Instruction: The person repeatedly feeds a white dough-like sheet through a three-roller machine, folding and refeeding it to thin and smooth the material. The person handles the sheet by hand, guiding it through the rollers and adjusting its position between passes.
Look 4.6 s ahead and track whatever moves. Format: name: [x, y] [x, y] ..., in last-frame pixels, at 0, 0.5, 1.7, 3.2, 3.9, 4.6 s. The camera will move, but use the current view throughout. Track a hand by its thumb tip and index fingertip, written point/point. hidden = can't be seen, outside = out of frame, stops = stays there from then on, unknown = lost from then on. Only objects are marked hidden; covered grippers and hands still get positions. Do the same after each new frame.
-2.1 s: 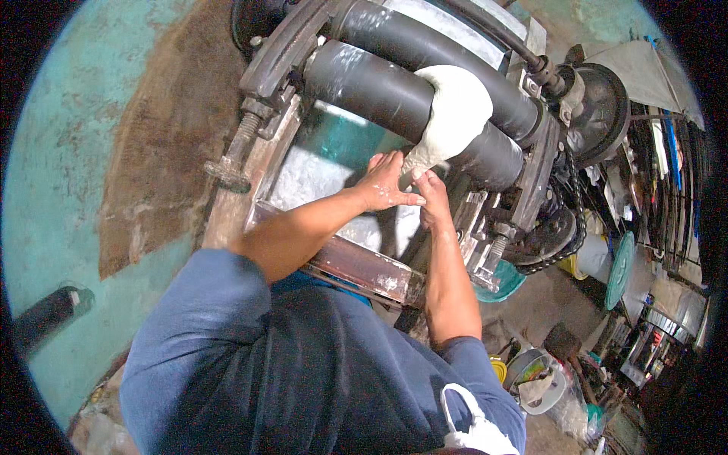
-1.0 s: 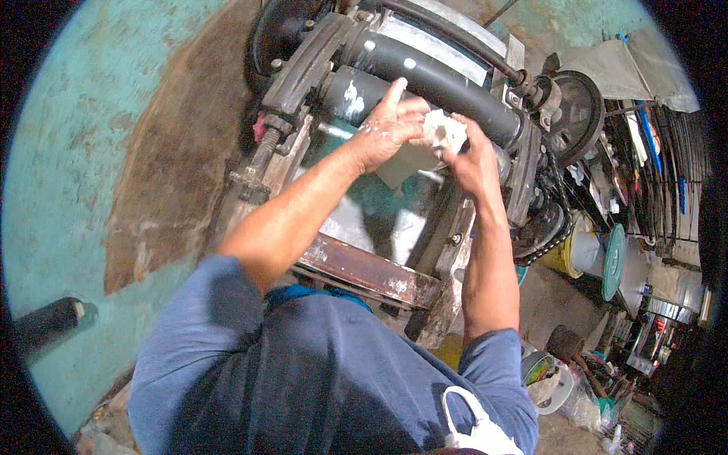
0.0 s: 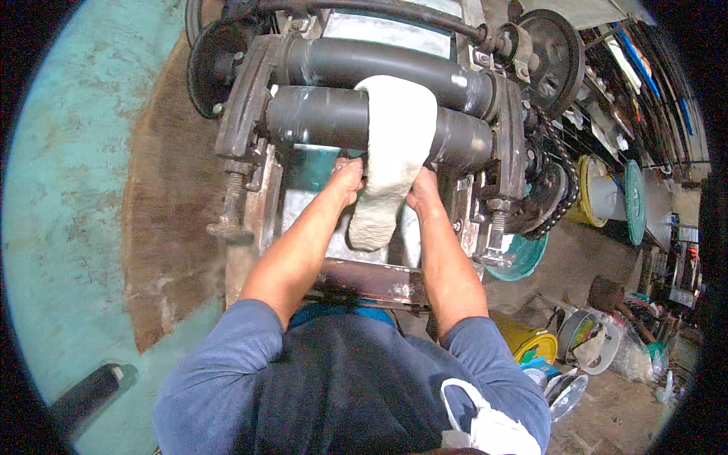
white dough sheet: [395, 148] [398, 127] [377, 108] [393, 119] [397, 121] [374, 143]
left hand: [363, 152]/[368, 159] [359, 145]/[373, 146] [315, 240]/[309, 217] [321, 244]/[312, 229] [375, 178]/[369, 157] [347, 139]/[365, 149]
right hand: [409, 161]/[403, 160] [428, 153]/[408, 152] [351, 98]/[379, 60] [425, 39]/[422, 40] [405, 163]/[407, 164] [420, 154]/[382, 147]

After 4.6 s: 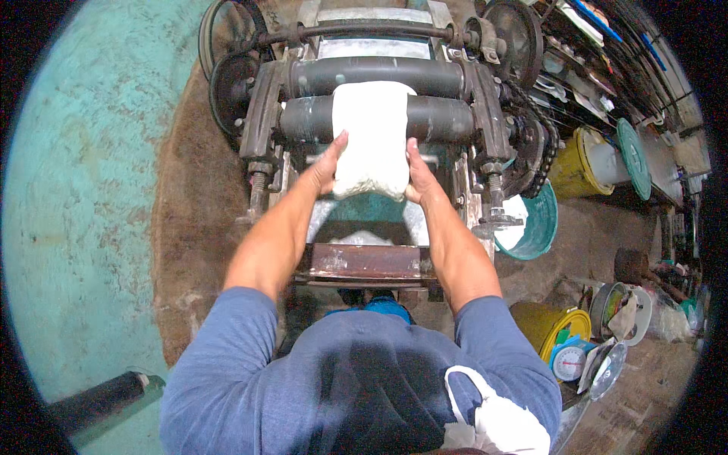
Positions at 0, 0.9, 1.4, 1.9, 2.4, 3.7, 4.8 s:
white dough sheet: [372, 136] [378, 121] [375, 128] [386, 128] [379, 120] [380, 120] [386, 121]
left hand: [349, 135]/[366, 146] [374, 159]/[366, 158] [383, 181]/[361, 171] [375, 154]/[378, 160] [387, 177]/[374, 168] [370, 155]/[377, 162] [373, 151]/[388, 156]
right hand: [411, 137]/[380, 140] [402, 152]/[392, 154] [397, 161]/[403, 160] [416, 146]/[399, 148] [394, 145]/[383, 148] [382, 164]/[385, 164] [405, 145]/[384, 154]

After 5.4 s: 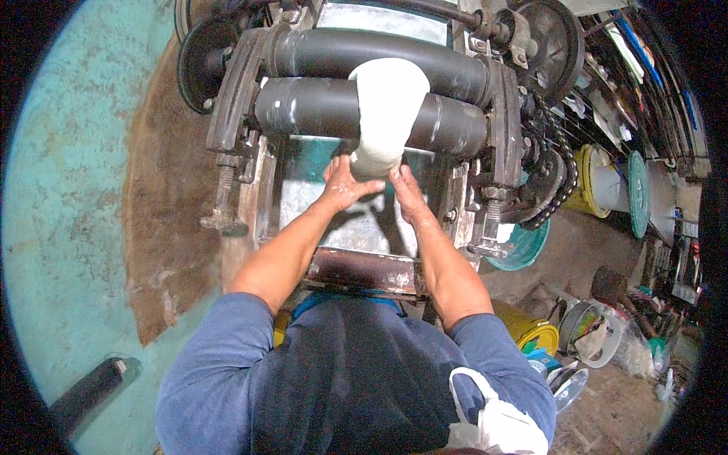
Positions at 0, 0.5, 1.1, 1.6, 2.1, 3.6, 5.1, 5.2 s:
white dough sheet: [387, 114] [390, 113] [363, 202] [380, 119] [387, 113] [382, 127] [377, 116] [382, 119]
left hand: [383, 187]/[354, 161] [381, 169]/[377, 163] [362, 234]/[359, 207] [316, 144]/[322, 143] [349, 111]/[367, 110] [378, 156]/[363, 130] [315, 237]/[306, 222] [314, 238]/[305, 224]
right hand: [393, 169]/[386, 163] [359, 158]/[376, 150] [358, 242]/[366, 190] [401, 82]/[444, 41] [417, 173]/[418, 170] [389, 142]/[397, 142] [356, 110]/[392, 67] [359, 74]/[397, 40]

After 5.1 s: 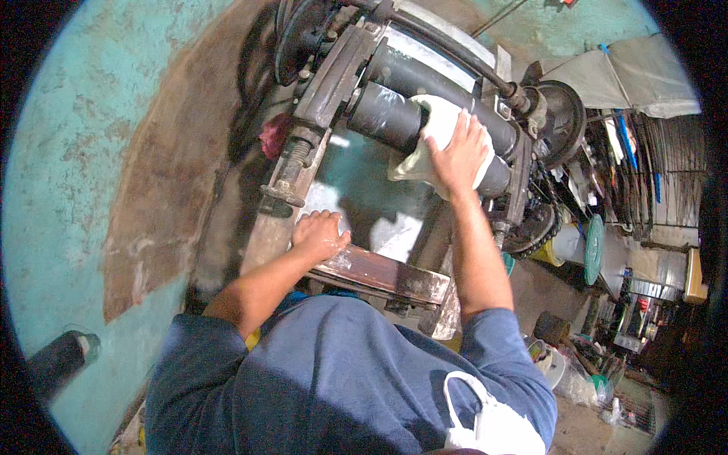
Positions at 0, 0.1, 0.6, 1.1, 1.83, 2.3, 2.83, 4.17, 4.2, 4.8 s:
white dough sheet: [441, 146] [438, 148] [437, 142] [449, 145] [440, 148] [430, 140] [425, 144] [413, 144] [415, 146] [422, 149]
left hand: [345, 234]/[334, 219] [344, 235]/[333, 221] [341, 234]/[329, 221] [382, 198]/[361, 168] [418, 137]/[417, 144] [417, 162]/[407, 161] [391, 132]/[396, 141] [394, 165]/[383, 163] [394, 162]/[389, 161] [395, 172]/[390, 176]
right hand: [427, 135]/[465, 113] [436, 108]/[469, 93] [498, 44]/[504, 42] [462, 195]/[480, 190] [450, 170]/[436, 164] [435, 173]/[414, 165] [451, 167]/[419, 159] [413, 164]/[417, 160] [413, 163]/[415, 160] [422, 165]/[415, 161]

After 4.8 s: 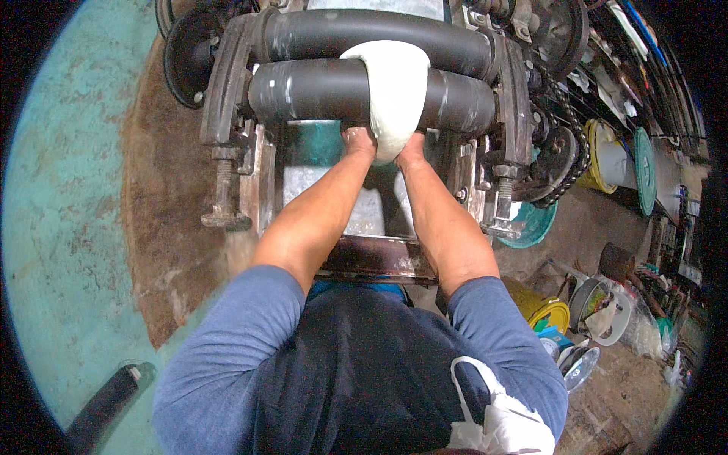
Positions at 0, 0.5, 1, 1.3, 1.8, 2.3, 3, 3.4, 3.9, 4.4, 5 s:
white dough sheet: [394, 97] [397, 100] [392, 92] [395, 93] [391, 101] [397, 94] [380, 93] [391, 95] [400, 99] [394, 93] [376, 117]
left hand: [372, 133]/[370, 138] [368, 136]/[366, 127] [375, 138]/[370, 137] [363, 132]/[374, 138] [384, 170]/[366, 138] [385, 177]/[376, 154] [311, 126]/[321, 123] [341, 77]/[361, 73] [357, 128]/[357, 136] [389, 114]/[386, 114] [381, 142]/[379, 130]
right hand: [395, 116]/[390, 114] [397, 122]/[392, 121] [395, 117]/[381, 116] [399, 121]/[401, 131] [393, 152]/[388, 141] [373, 146]/[383, 147] [406, 65]/[443, 14] [405, 162]/[411, 143] [404, 131]/[399, 133] [416, 112]/[398, 114] [385, 130]/[383, 129]

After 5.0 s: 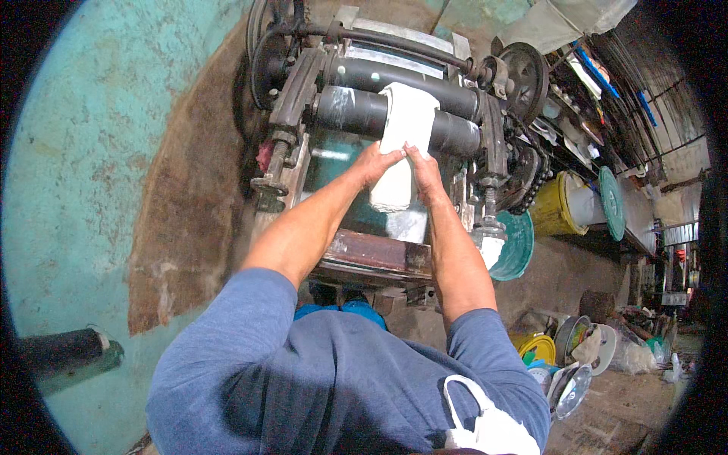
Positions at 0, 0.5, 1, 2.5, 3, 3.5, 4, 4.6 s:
white dough sheet: [402, 139] [407, 107] [405, 130] [397, 123] stops
left hand: [404, 156]/[400, 152] [397, 164]/[379, 133] [339, 222]/[331, 207] [379, 148]/[373, 160] [376, 147]/[374, 155] [361, 144]/[359, 151] [371, 150]/[356, 159] [386, 147]/[372, 151]
right hand: [408, 146]/[404, 150] [384, 127]/[404, 100] [382, 64]/[409, 61] [399, 157]/[393, 157] [386, 168]/[388, 162] [406, 157]/[402, 162] [408, 164]/[410, 172] [405, 151]/[398, 156]

